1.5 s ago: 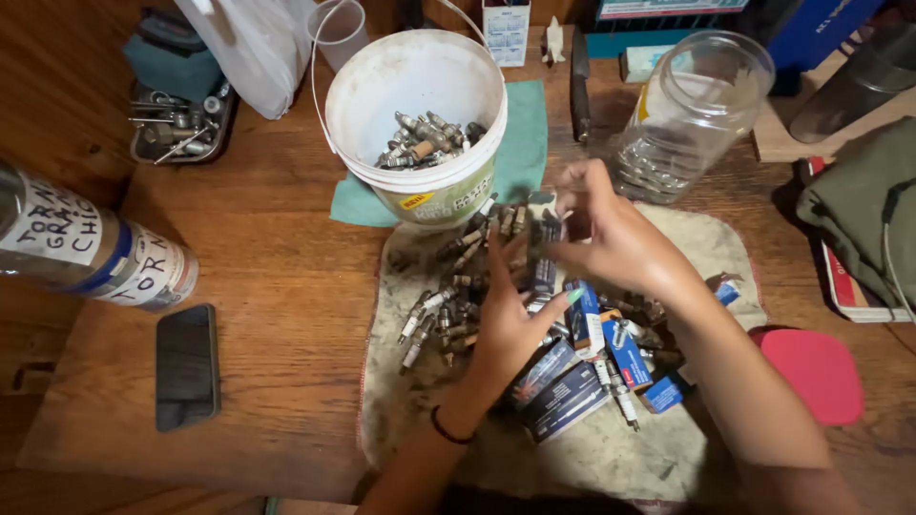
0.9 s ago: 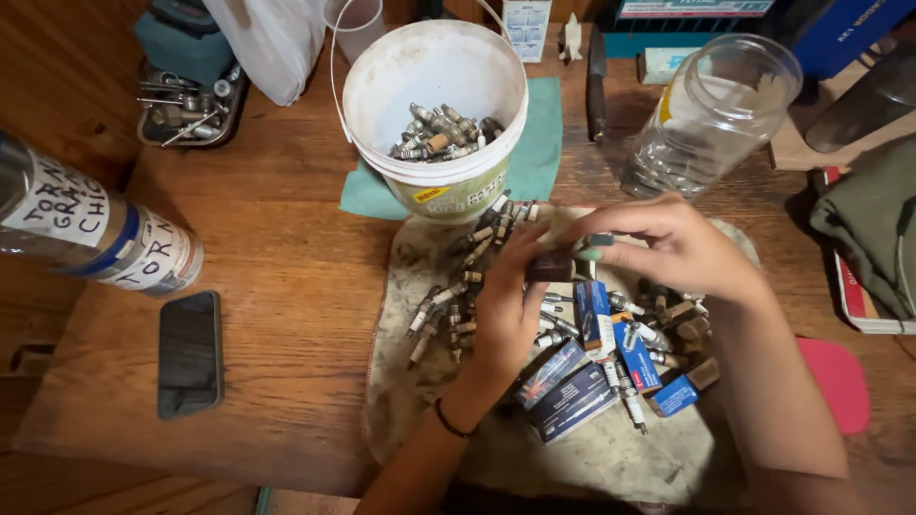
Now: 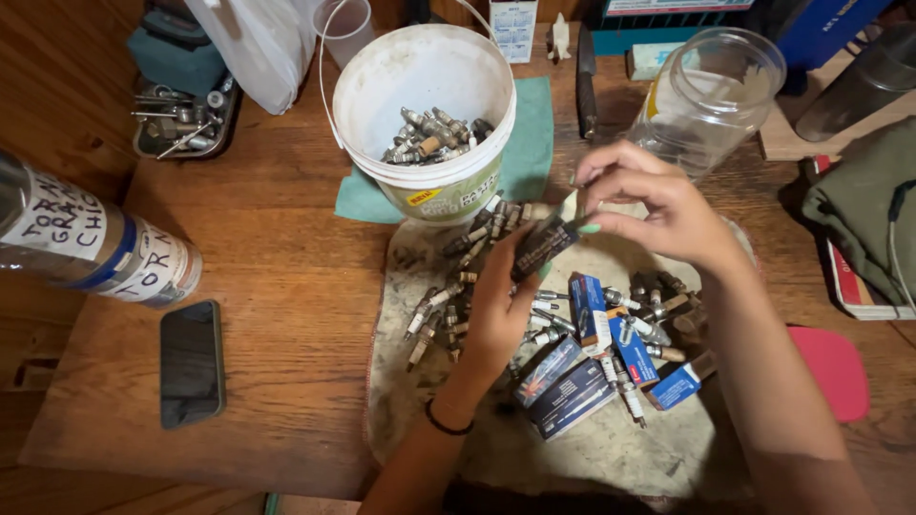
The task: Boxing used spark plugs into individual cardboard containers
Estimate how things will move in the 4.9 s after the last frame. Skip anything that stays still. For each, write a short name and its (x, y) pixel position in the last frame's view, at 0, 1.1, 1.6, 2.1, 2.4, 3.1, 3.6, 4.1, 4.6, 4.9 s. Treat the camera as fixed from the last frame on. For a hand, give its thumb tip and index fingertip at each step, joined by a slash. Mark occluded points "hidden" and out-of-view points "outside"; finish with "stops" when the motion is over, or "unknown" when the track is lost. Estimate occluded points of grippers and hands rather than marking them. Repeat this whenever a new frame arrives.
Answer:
black spark plug box: (545, 243) (578, 260) (565, 251) (565, 247) (567, 254) (568, 262) (570, 265) stops
metal spark plug: hidden hidden (636, 224) (678, 204) (658, 218) (641, 233) hidden hidden hidden hidden
left hand: (538, 268)/(529, 218) (589, 293)/(593, 258) (550, 277)/(533, 234) (542, 273)/(532, 239) (554, 287)/(539, 249) (558, 289)/(539, 267) (571, 291)/(554, 265) (556, 280)/(540, 260) (559, 286)/(539, 265) (560, 289)/(538, 268)
right hand: (584, 225)/(582, 212) (590, 255)/(576, 246) (650, 213)/(658, 196) (710, 198)/(724, 179) (692, 217)/(721, 179) (666, 226)/(677, 218) (621, 245)/(633, 237) (618, 259)/(649, 196) (613, 262)/(608, 244) (621, 267)/(619, 255)

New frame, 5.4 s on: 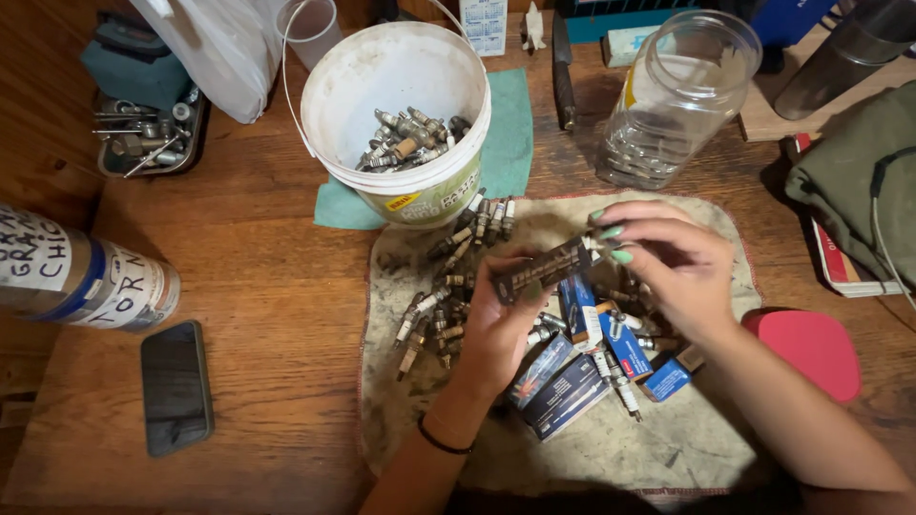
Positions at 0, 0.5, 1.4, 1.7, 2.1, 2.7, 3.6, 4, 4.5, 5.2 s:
black spark plug box: (544, 269) (550, 272) (549, 271) (534, 266) (545, 273) (697, 61) (656, 125) stops
blue and orange spark plug box: (580, 309) (580, 309) (580, 309) (580, 309) (580, 309) (580, 309) (580, 313) (568, 263) (568, 275) (583, 265)
left hand: (543, 287)/(522, 267) (544, 295)/(522, 273) (540, 291)/(523, 270) (535, 288)/(516, 268) (542, 288)/(522, 261) (537, 279)/(534, 253) (518, 269)/(511, 244) (566, 290)/(544, 242) (512, 270)/(520, 242) (517, 276)/(528, 254)
right hand: (604, 252)/(613, 233) (615, 272)/(613, 245) (610, 272)/(604, 256) (577, 275)/(574, 246) (572, 273)/(569, 236) (711, 68)/(689, 45) (601, 293)/(562, 302) (594, 268)/(564, 241) (600, 269)/(578, 253) (613, 253)/(586, 250)

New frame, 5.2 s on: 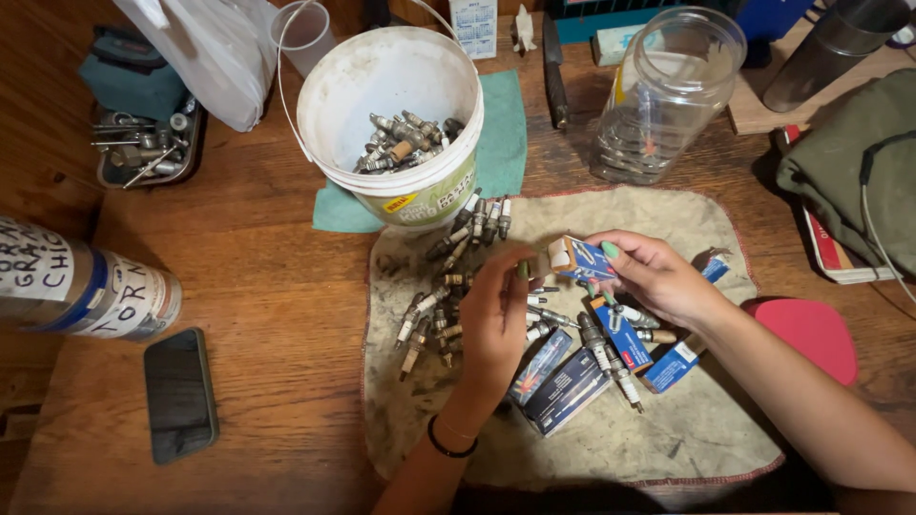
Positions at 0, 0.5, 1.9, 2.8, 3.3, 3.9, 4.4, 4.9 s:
blue and orange spark plug box: (581, 260) (580, 263) (574, 253) (586, 303) (574, 305) (575, 308) (580, 306) (575, 286)
left hand: (516, 273)/(526, 251) (547, 279)/(531, 260) (543, 280)/(523, 263) (587, 327)/(573, 300) (582, 315)/(564, 284) (576, 328)/(569, 302) (585, 332)/(579, 314) (573, 305)/(561, 291)
right hand: (610, 248)/(583, 245) (610, 248)/(585, 243) (609, 263)/(596, 239) (606, 328)/(564, 284) (591, 326)/(550, 303) (600, 320)/(594, 304) (611, 320)/(611, 312) (597, 309)/(580, 270)

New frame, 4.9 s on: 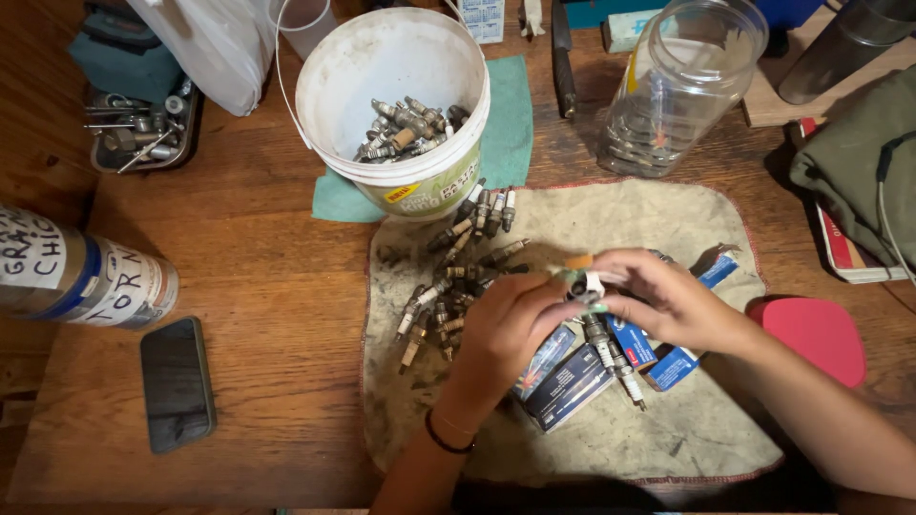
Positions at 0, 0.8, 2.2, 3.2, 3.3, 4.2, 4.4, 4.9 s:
blue and orange spark plug box: (584, 282) (577, 291) (569, 289) (422, 115) (420, 116) (393, 124) stops
handful of used spark plugs: hidden hidden hidden hidden hidden (518, 262) (494, 275) (483, 284)
left hand: (581, 301)/(569, 287) (560, 273)/(572, 272) (550, 263)/(546, 264) (402, 97)/(392, 83) (407, 93)/(409, 60) (484, 245)/(518, 220) (484, 244)/(522, 249) (472, 245)/(494, 223)
right hand: (605, 305)/(588, 264) (608, 264)/(597, 245) (587, 274)/(580, 261) (600, 309)/(576, 282) (590, 321)/(564, 297) (520, 229)/(514, 231) (526, 213)/(514, 209) (548, 227)/(542, 215)

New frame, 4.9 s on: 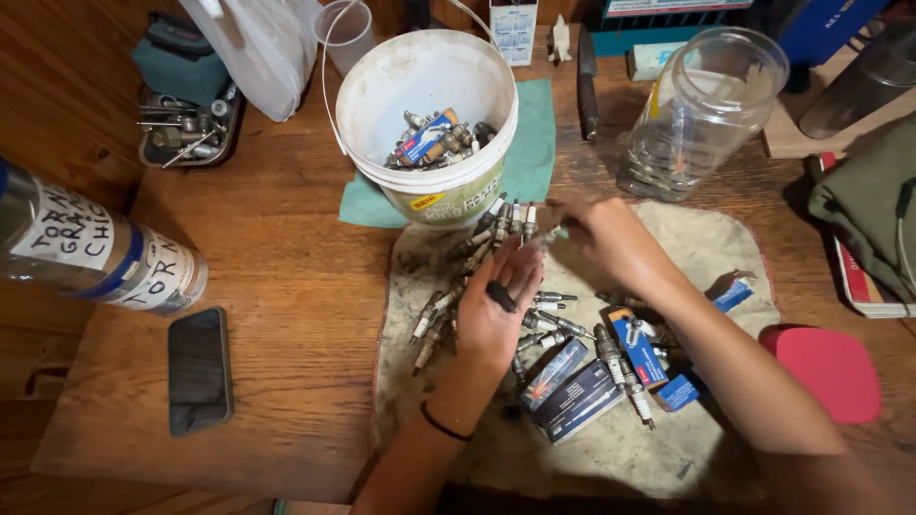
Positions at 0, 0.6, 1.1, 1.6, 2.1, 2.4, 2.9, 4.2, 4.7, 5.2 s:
handful of used spark plugs: (501, 296) (486, 273) (487, 276) (509, 277) (516, 275) (517, 276) (536, 285) (452, 133) hidden hidden
left hand: (493, 257)/(515, 237) (460, 247)/(489, 236) (460, 249)/(475, 227) (476, 256)/(502, 242) (474, 256)/(518, 242) (477, 258)/(522, 242) (487, 259)/(532, 248) (432, 121)/(432, 135) (502, 168)/(507, 136) (474, 244)/(504, 246)
right hand: (567, 245)/(562, 233) (535, 263)/(529, 250) (539, 284)/(527, 271) (538, 259)/(524, 234) (553, 252)/(528, 217) (551, 236)/(560, 221) (590, 214)/(588, 243) (540, 244)/(509, 230) (537, 239)/(533, 233) (508, 265)/(507, 243)

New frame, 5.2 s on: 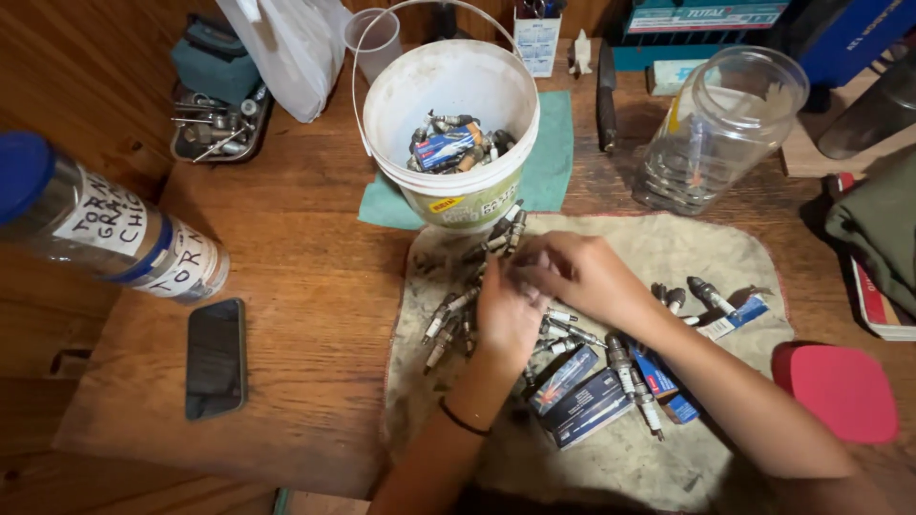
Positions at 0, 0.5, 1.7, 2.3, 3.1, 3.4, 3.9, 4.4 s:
handful of used spark plugs: hidden (498, 300) (499, 304) (504, 307) (507, 297) (506, 298) (529, 305) (537, 309)
left hand: (490, 250)/(520, 253) (443, 260)/(494, 230) (445, 267)/(494, 231) (455, 271)/(509, 235) (463, 267)/(506, 239) (464, 268)/(507, 241) (482, 268)/(539, 240) (495, 273)/(549, 249)
right hand: (524, 272)/(524, 250) (524, 271)/(519, 266) (532, 223)/(529, 215) (528, 232)/(515, 227) (524, 222)/(511, 218) (513, 218)/(491, 210) (510, 252)/(508, 229) (584, 258)/(564, 217)

